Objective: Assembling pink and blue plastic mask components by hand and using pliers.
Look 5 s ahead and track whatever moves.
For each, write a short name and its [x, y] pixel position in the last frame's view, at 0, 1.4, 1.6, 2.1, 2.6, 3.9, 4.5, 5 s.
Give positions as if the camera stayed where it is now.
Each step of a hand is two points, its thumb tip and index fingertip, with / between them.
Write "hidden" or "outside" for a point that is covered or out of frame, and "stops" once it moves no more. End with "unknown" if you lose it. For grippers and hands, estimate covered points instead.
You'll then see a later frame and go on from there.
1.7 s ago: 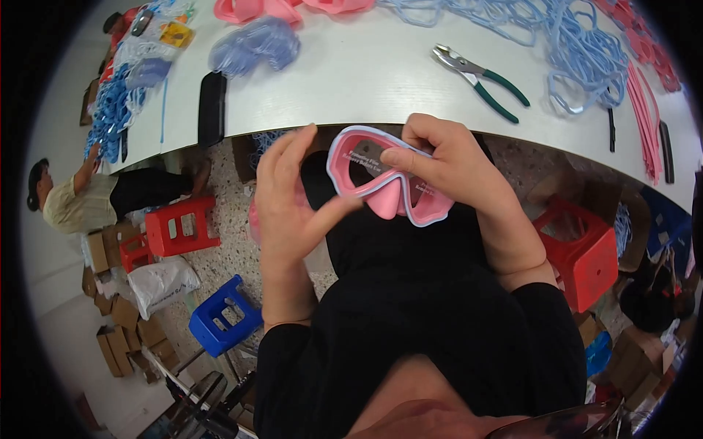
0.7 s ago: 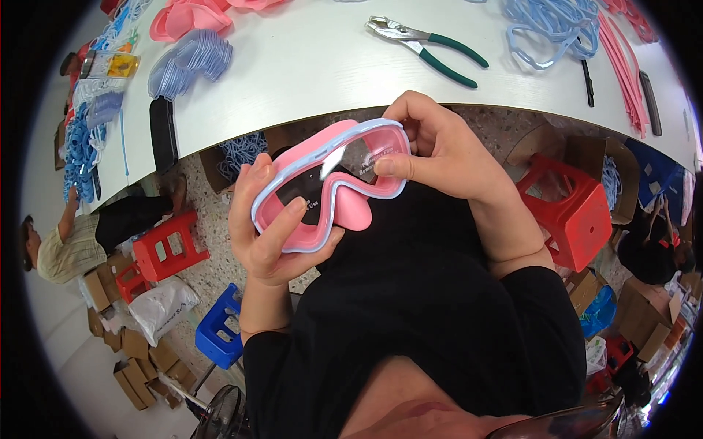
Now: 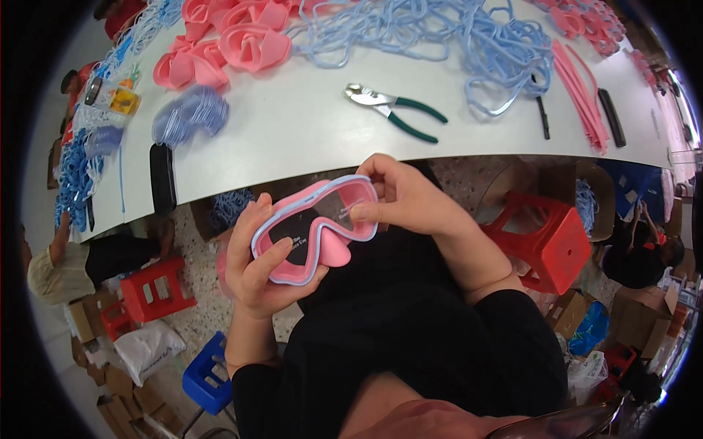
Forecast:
pink diving mask with clear lens: [313, 226] [305, 212] [303, 212] [297, 219] [329, 250] [342, 226] [328, 226] [329, 226]
light blue plastic mask frame: hidden hidden hidden [565, 45] [328, 104] [338, 204] [513, 68] hidden
left hand: [320, 260]/[290, 240] [298, 243]/[267, 217] [299, 243]/[265, 220] [293, 247]/[260, 224] [321, 287]/[285, 239] [343, 257]/[310, 220] [323, 256]/[293, 225] [325, 254]/[294, 223]
right hand: [352, 213]/[355, 188] [527, 56]/[534, 49] [539, 50]/[546, 45] [550, 38]/[563, 28] [411, 83]/[395, 85] [369, 172]/[353, 159] [523, 64]/[524, 61] [482, 19]/[485, 6]

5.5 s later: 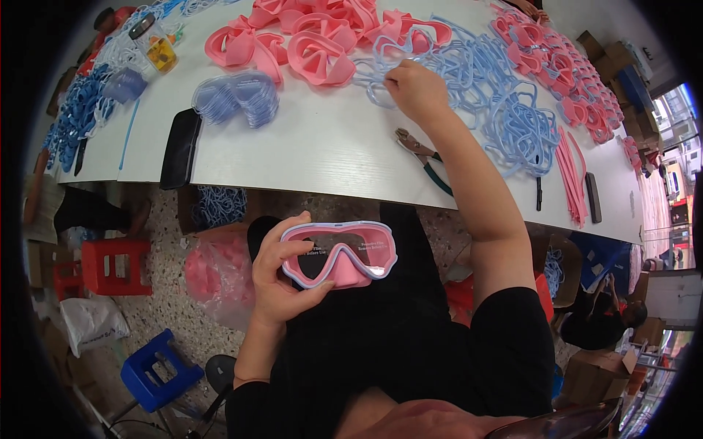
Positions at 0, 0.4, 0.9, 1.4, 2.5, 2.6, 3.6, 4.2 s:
pink diving mask with clear lens: [355, 246] [354, 245] [352, 244] [348, 251] [346, 254] [346, 254] [344, 280] [342, 269]
light blue plastic mask frame: [404, 53] [423, 59] [362, 241] [353, 242] [352, 248] [351, 249] [346, 278] [341, 266]
right hand: [387, 84]/[388, 80] [440, 77]/[442, 73] [385, 208]/[366, 198] [362, 213]/[356, 213] [364, 225]/[358, 220] [365, 226]/[359, 220] [351, 257]/[351, 258] [332, 247]/[339, 238]

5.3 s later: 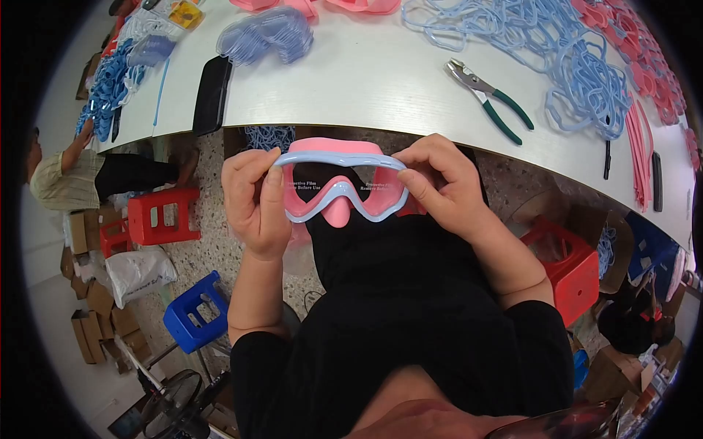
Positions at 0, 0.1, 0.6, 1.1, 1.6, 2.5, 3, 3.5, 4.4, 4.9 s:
pink diving mask with clear lens: [341, 179] [337, 180] [374, 205] [375, 208] [341, 182] [382, 206] [384, 211] [385, 226] [368, 197] [355, 199]
light blue plastic mask frame: [341, 183] [337, 183] [381, 192] [384, 194] [341, 180] [379, 206] [382, 211] [384, 224] [365, 197] [354, 200]
green-handled pliers: [488, 97] [488, 97] [488, 97] [488, 97] [488, 97] [488, 97] [488, 97] [488, 97] [484, 89] [473, 122]
left hand: [275, 167]/[275, 151] [275, 170]/[275, 154] [366, 197]/[384, 167] [371, 195]/[383, 176] [333, 154]/[336, 142] [370, 195]/[377, 170] [365, 187]/[373, 165] [360, 186]/[362, 173] [330, 148]/[334, 136] [327, 154]/[333, 138]
right hand: [398, 180]/[398, 163] [398, 180]/[393, 165] [396, 198]/[398, 186] [395, 195]/[398, 182] [377, 162]/[389, 126] [393, 200]/[388, 184] [389, 195]/[385, 178] [378, 188]/[379, 182] [487, 111]/[500, 85] [462, 140]/[438, 133]

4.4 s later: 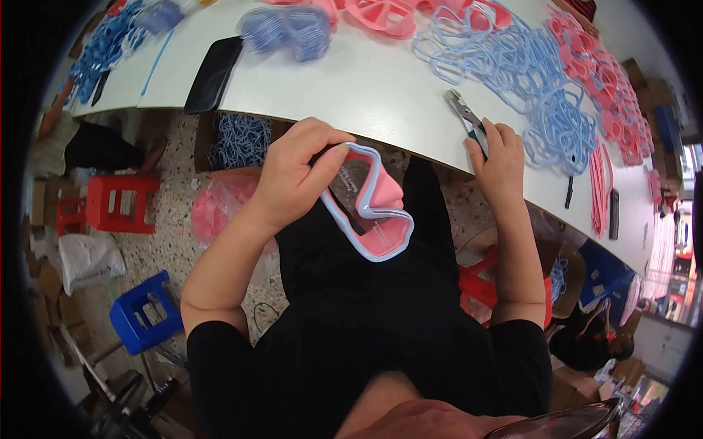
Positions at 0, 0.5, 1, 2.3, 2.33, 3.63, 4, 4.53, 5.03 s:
pink diving mask with clear lens: [367, 200] [354, 201] [350, 204] [356, 179] [357, 178] [383, 176] [392, 182] [392, 187] [380, 207]
light blue plastic mask frame: [365, 200] [353, 201] [349, 203] [354, 180] [355, 179] [384, 177] [393, 181] [393, 187] [382, 207]
green-handled pliers: [470, 122] [468, 146] [403, 156] [439, 117] [439, 116] [447, 123] stops
left hand: [339, 148]/[344, 138] [335, 153]/[342, 140] [337, 158]/[334, 146] [305, 133]/[312, 123] [302, 132]/[311, 123] [376, 156]/[377, 135] [383, 152]/[386, 136] [381, 172]/[382, 156] [367, 195]/[355, 186]
right hand: [470, 141]/[486, 120] [459, 160]/[434, 152] [429, 176]/[409, 129] [435, 132]/[453, 115] [434, 132]/[451, 112] [395, 204]/[432, 142] [378, 201]/[373, 170] [382, 202]/[375, 173] [372, 231]/[365, 210]

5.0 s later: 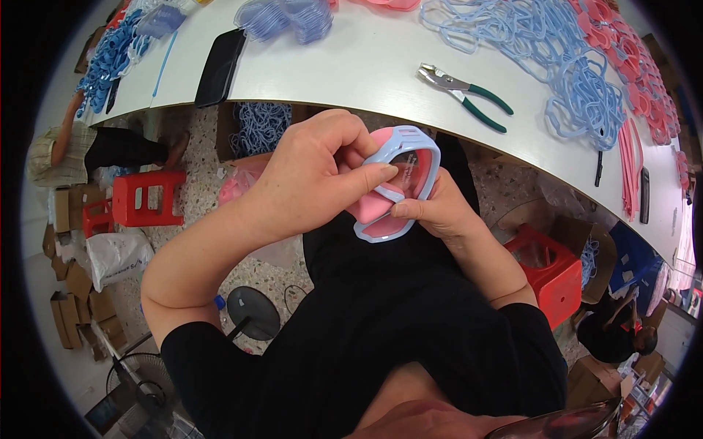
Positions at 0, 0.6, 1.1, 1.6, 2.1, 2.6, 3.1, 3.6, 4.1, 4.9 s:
pink diving mask with clear lens: [395, 183] [383, 179] [380, 176] [356, 134] [355, 111] [352, 77] [369, 73] [368, 73] [345, 95] [354, 135]
light blue plastic mask frame: [398, 183] [386, 178] [382, 175] [353, 133] [354, 110] [355, 76] [372, 73] [371, 72] [334, 93] [356, 141]
green-handled pliers: [464, 92] [464, 92] [464, 92] [464, 92] [478, 75] [435, 96] [439, 95] [437, 92] [462, 80] [431, 84]
left hand: [379, 172]/[366, 163] [363, 154]/[356, 146] [359, 143]/[357, 135] [311, 93]/[319, 87] [316, 72]/[323, 70] [318, 35]/[323, 36] [349, 31]/[346, 30] [349, 29]/[347, 26] [321, 46]/[334, 46] [371, 104]/[365, 90]
right hand: [389, 209]/[382, 187] [380, 190]/[378, 184] [375, 184]/[374, 180] [454, 121]/[481, 81] [488, 83]/[472, 78] [464, 118]/[442, 97] [463, 115]/[444, 94] [461, 110]/[445, 93] [476, 119]/[456, 100] [460, 85]/[448, 63]

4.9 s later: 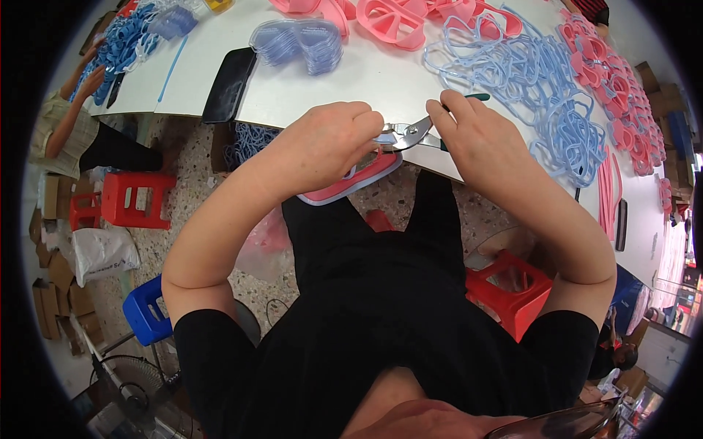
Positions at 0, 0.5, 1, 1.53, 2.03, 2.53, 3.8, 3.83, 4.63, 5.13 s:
pink diving mask with clear lens: [354, 173] [354, 183] [365, 171] [383, 136] [374, 185] [371, 190] [344, 155] [337, 154] [317, 156] [323, 154]
light blue plastic mask frame: [356, 179] [356, 188] [367, 171] [385, 135] [375, 181] [371, 185] [343, 152] [335, 149] [316, 152] [323, 151]
green-handled pliers: [425, 132] [428, 147] [430, 133] [433, 131] [433, 131] [433, 131] [433, 131] [433, 131] [441, 122] [378, 203]
left hand: [371, 146]/[368, 133] [378, 153]/[372, 144] [365, 126]/[356, 127] [349, 98]/[344, 101] [347, 206]/[358, 110] [351, 221]/[348, 141] [351, 182]/[294, 140] [346, 181]/[289, 140] [328, 179]/[266, 142] [336, 179]/[275, 137]
right hand: [451, 133]/[442, 112] [453, 144]/[451, 137] [434, 151]/[446, 131] [406, 163]/[414, 154] [413, 176]/[407, 168] [422, 140]/[397, 147] [368, 191]/[356, 178] [369, 197]/[363, 182] [449, 141]/[452, 118] [394, 232]/[371, 214]

